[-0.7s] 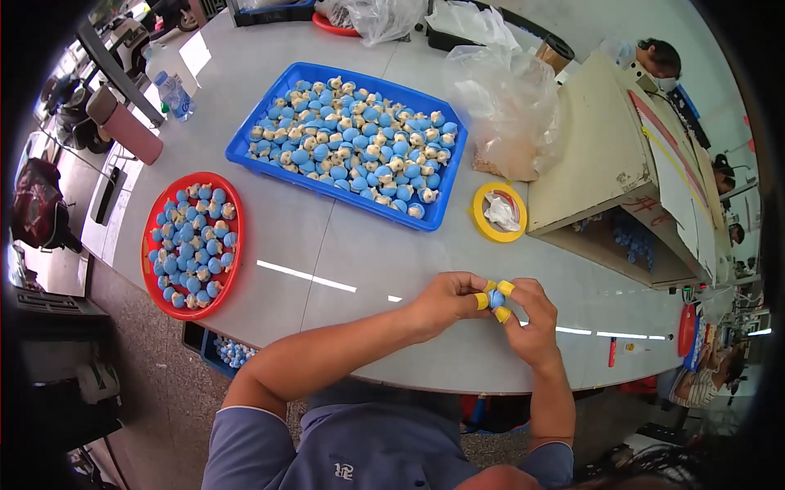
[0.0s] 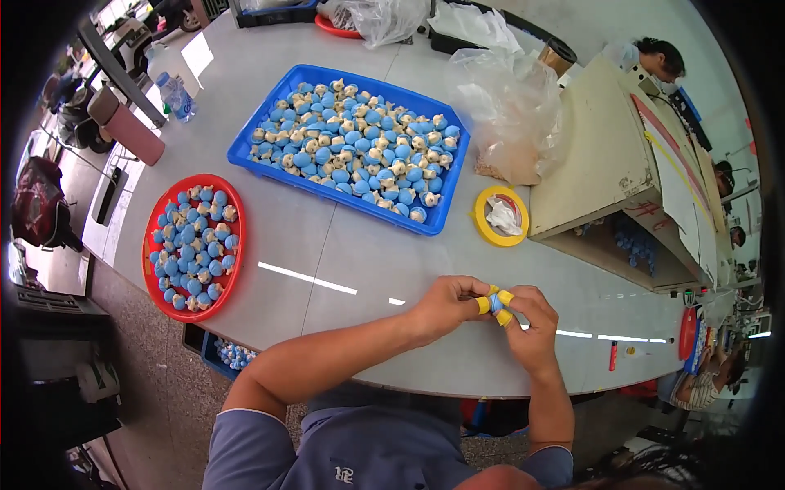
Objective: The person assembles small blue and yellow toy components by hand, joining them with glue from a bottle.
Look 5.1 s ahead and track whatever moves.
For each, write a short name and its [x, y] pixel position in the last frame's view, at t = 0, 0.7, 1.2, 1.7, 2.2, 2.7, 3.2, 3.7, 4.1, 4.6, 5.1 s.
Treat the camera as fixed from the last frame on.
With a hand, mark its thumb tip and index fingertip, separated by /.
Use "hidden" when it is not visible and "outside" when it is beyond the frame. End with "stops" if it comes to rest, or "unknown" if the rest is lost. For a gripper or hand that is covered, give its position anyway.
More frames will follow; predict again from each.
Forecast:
small blue and cream toy figure: [495, 303] [497, 304] [494, 304] [497, 305] [483, 305] [471, 301] [474, 305] stops
left hand: [489, 304]/[498, 293] [491, 301]/[498, 293] [490, 300]/[497, 295] [489, 294]/[494, 291] [480, 292]/[478, 294] [472, 284]/[470, 289] [477, 286]/[476, 293] stops
right hand: [502, 312]/[511, 300] [500, 310]/[509, 302] [508, 310]/[509, 302] [502, 307]/[503, 296] [492, 293]/[490, 301] [482, 288]/[480, 299] [486, 289]/[486, 305] stops

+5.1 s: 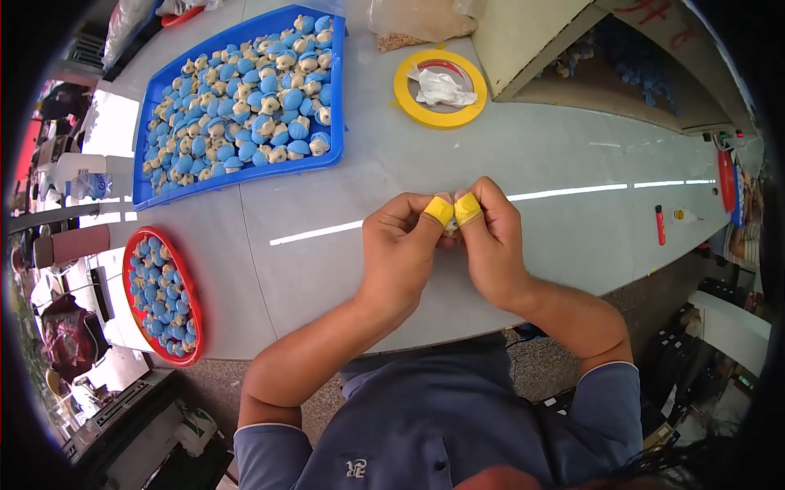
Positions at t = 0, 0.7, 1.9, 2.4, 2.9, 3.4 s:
small blue and cream toy figure: [450, 225] [480, 303] [454, 196] [444, 187] [451, 194] [453, 201]
left hand: [443, 202]/[452, 205] [481, 307]/[472, 297] [441, 206]/[436, 186] [431, 188]/[436, 172] [437, 193]/[443, 183] [442, 202]/[444, 194]
right hand: [460, 196]/[470, 218] [476, 303]/[489, 291] [473, 192]/[467, 183] [463, 192]/[458, 177] [463, 194]/[459, 184] [462, 200]/[461, 196]

